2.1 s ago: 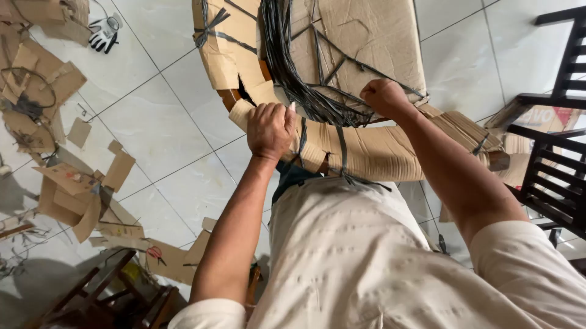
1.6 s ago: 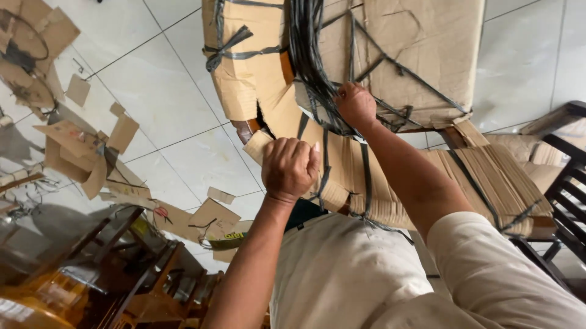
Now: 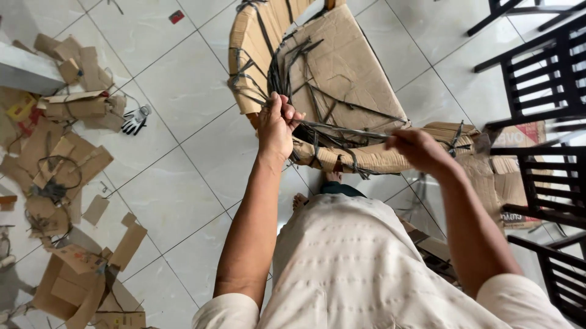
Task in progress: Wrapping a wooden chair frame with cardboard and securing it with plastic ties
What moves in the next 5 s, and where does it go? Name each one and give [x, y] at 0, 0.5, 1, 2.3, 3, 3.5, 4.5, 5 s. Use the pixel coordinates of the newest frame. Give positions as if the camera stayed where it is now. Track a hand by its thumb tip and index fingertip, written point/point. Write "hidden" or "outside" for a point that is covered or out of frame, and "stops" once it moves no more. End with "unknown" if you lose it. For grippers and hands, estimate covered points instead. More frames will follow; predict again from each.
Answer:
dark gray plastic tie: [343, 131] [362, 142] [340, 164] [362, 146] [362, 139] [383, 125] [396, 173] [403, 160]
left hand: [274, 94]/[285, 103] [264, 104]/[281, 115] [313, 137]/[332, 137] [361, 181]/[353, 184] [374, 181]/[365, 186] [379, 197]/[377, 202] [397, 189]/[400, 181] [405, 169]/[409, 168]
right hand: [390, 139]/[385, 152] [447, 159]/[444, 171] [364, 178]/[356, 176] [367, 146]/[365, 153] [372, 145]/[373, 147] [394, 127]/[397, 134] [413, 182]/[415, 180] [409, 150]/[400, 148]

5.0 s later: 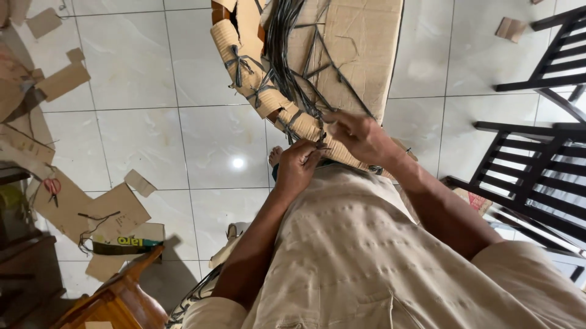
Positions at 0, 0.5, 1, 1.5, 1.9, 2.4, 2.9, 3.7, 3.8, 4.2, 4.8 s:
dark gray plastic tie: [321, 135] [314, 137] [325, 134] [313, 136] [312, 143] [312, 136] [312, 146] [314, 147] [314, 148] [310, 151] [317, 145]
left hand: [319, 145]/[324, 147] [305, 137]/[311, 137] [313, 142]/[316, 138] [314, 141]/[314, 142] [308, 137]/[310, 142] [304, 127]/[308, 141] [301, 133]/[298, 120] [314, 151]/[311, 162] [312, 153]/[311, 162] [306, 155]/[308, 165] [316, 150]/[317, 157]
right hand: [329, 127]/[326, 122] [319, 130]/[326, 132] [338, 123]/[341, 127] [315, 140]/[316, 130] [320, 144]/[319, 133] [312, 149]/[309, 146] [316, 145]/[317, 147] [315, 139]/[312, 141] [314, 142]/[313, 141] [311, 141]/[308, 139] [316, 137]/[312, 135]

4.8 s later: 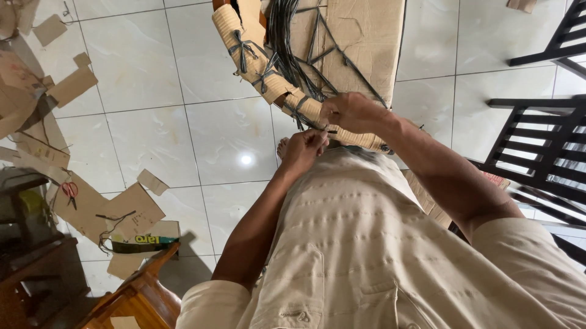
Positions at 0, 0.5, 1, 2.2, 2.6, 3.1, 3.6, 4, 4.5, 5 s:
dark gray plastic tie: [326, 129] [329, 120] [332, 119] [323, 114] [321, 114] [318, 116] [320, 117] stops
left hand: [325, 133]/[327, 141] [320, 138]/[318, 143] [333, 122]/[336, 117] [322, 112]/[319, 120] [317, 111]/[312, 108] [323, 125]/[314, 101] [321, 123]/[316, 99] [322, 127]/[322, 121] [325, 127]/[321, 128] [318, 136]/[318, 133]
right hand: [324, 120]/[320, 119] [346, 108]/[350, 107] [336, 119]/[342, 118] [327, 118]/[326, 116] [331, 113]/[328, 108] [330, 119]/[325, 115] [334, 118]/[327, 118] [330, 120]/[327, 123] [330, 120]/[324, 122] [331, 116]/[336, 114]

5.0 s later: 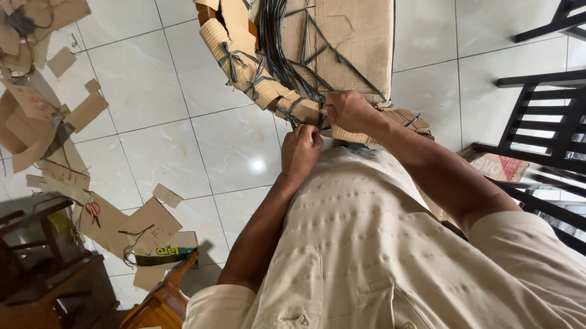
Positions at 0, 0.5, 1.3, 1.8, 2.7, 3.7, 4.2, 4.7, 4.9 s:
dark gray plastic tie: [321, 117] [308, 114] stops
left hand: [315, 136]/[314, 133] [308, 139]/[308, 135] [366, 100]/[357, 110] [351, 145]/[348, 143] [227, 205]/[230, 207] [178, 151]/[161, 156] [123, 92]/[103, 87] [56, 39]/[39, 24] [79, 11]/[88, 8]
right hand: [326, 114]/[331, 112] [344, 93]/[347, 83] [357, 134]/[358, 129] [358, 126]/[355, 122] [271, 103]/[278, 87] [193, 6]/[214, 3] [202, 15]/[212, 19] [183, 11]/[198, 7] [182, 20]/[205, 1]

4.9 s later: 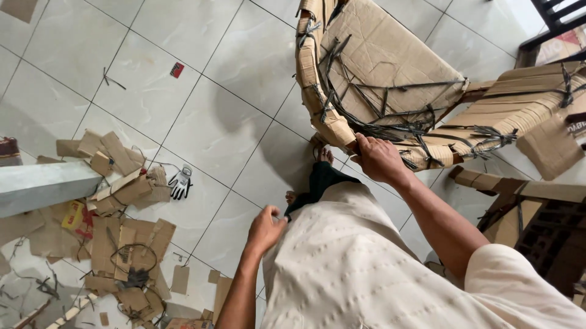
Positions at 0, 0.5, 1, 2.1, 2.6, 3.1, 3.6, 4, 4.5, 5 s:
dark gray plastic tie: hidden hidden [336, 84] [360, 48] [271, 65] [250, 60] [248, 65] [284, 77] [248, 87] [229, 99]
left hand: [287, 220]/[279, 214] [317, 72]/[285, 59] [311, 71]/[295, 60] [317, 65]/[298, 54] [256, 31]/[270, 41] [178, 23]/[204, 41] [118, 34]/[140, 54] [189, 43]/[194, 58] [234, 79]/[227, 99] [217, 72]/[208, 97]
right hand: [356, 161]/[357, 135] [362, 144]/[360, 127] [341, 86]/[334, 84] [365, 47]/[364, 42] [301, 89]/[298, 79] [315, 81]/[313, 81] [377, 80]/[377, 91] [404, 94]/[419, 78] [267, 89]/[263, 88] [237, 99]/[240, 107]

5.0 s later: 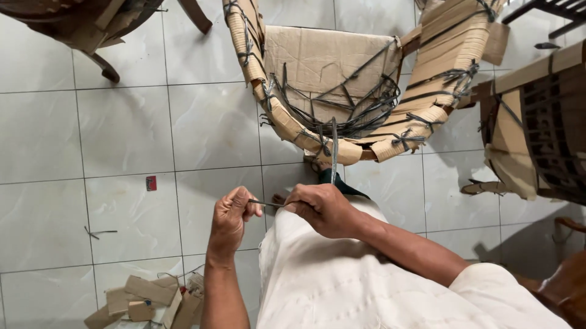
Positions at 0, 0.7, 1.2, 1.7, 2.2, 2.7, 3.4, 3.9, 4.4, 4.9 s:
dark gray plastic tie: [273, 205] [335, 201] [438, 153] [476, 126] [520, 47] [548, 0] outside outside outside [405, 28]
left hand: [243, 188]/[249, 212] [305, 197]/[307, 216] [409, 150]/[412, 166] [433, 131]/[432, 144] [452, 75]/[455, 87] [472, 37]/[473, 53] outside/[511, 3] outside [486, 51]/[489, 50] [457, 81]/[454, 79]
right hand: [286, 203]/[292, 208] [355, 196]/[357, 196] [461, 149]/[461, 147] [516, 117]/[517, 116] [568, 20]/[571, 24] outside outside outside outside [403, 22]/[403, 26]

